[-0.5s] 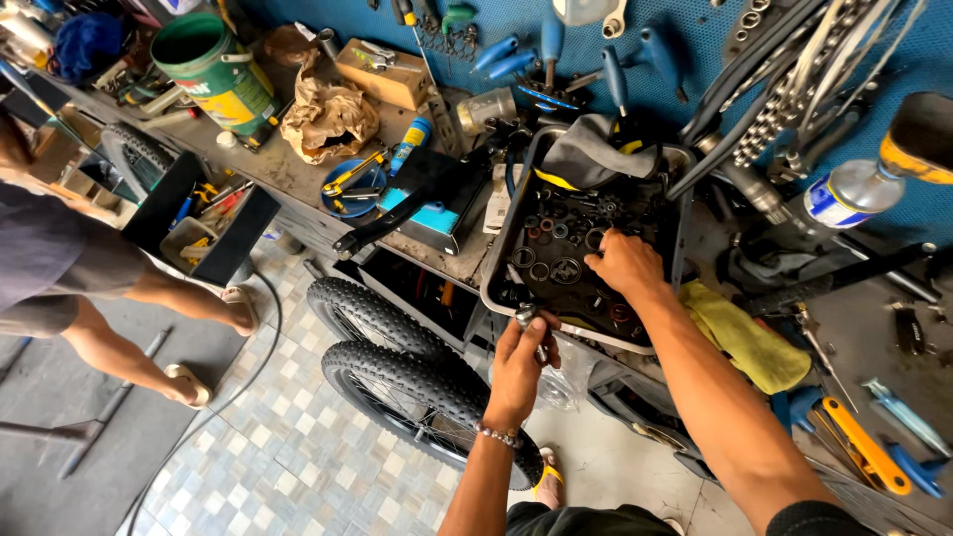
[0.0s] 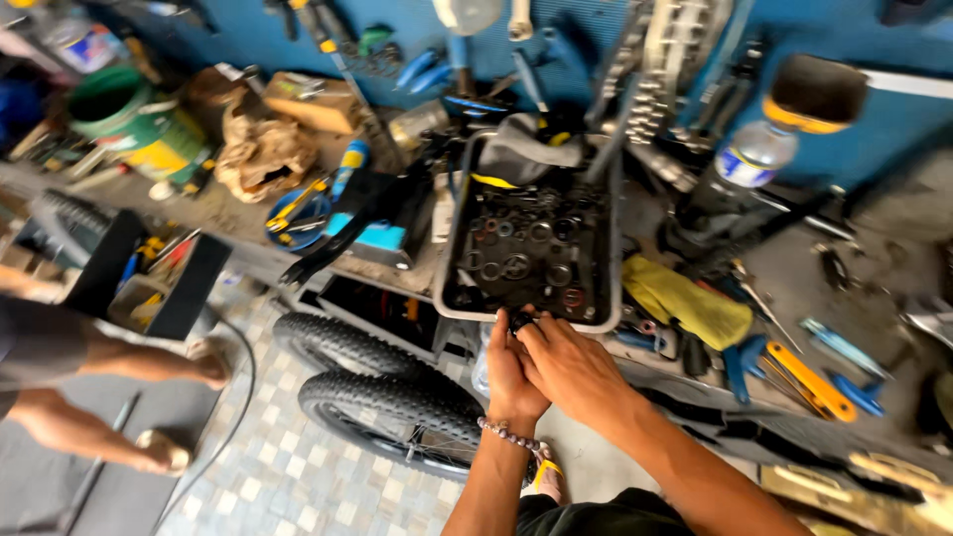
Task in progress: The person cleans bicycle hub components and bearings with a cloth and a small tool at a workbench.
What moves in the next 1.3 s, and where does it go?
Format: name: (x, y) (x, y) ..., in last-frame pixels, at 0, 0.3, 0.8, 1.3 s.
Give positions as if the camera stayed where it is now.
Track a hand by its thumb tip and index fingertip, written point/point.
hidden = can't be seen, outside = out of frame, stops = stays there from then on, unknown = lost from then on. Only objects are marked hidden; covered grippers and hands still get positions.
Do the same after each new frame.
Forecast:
small metal bicycle hub axle: (520, 320) (612, 326) (815, 382) (843, 397)
left hand: (502, 313)/(529, 314) (597, 313)/(623, 325) (820, 352)/(830, 369) (854, 374)/(868, 382)
right hand: (523, 362)/(529, 337) (615, 382)/(608, 349) outside outside

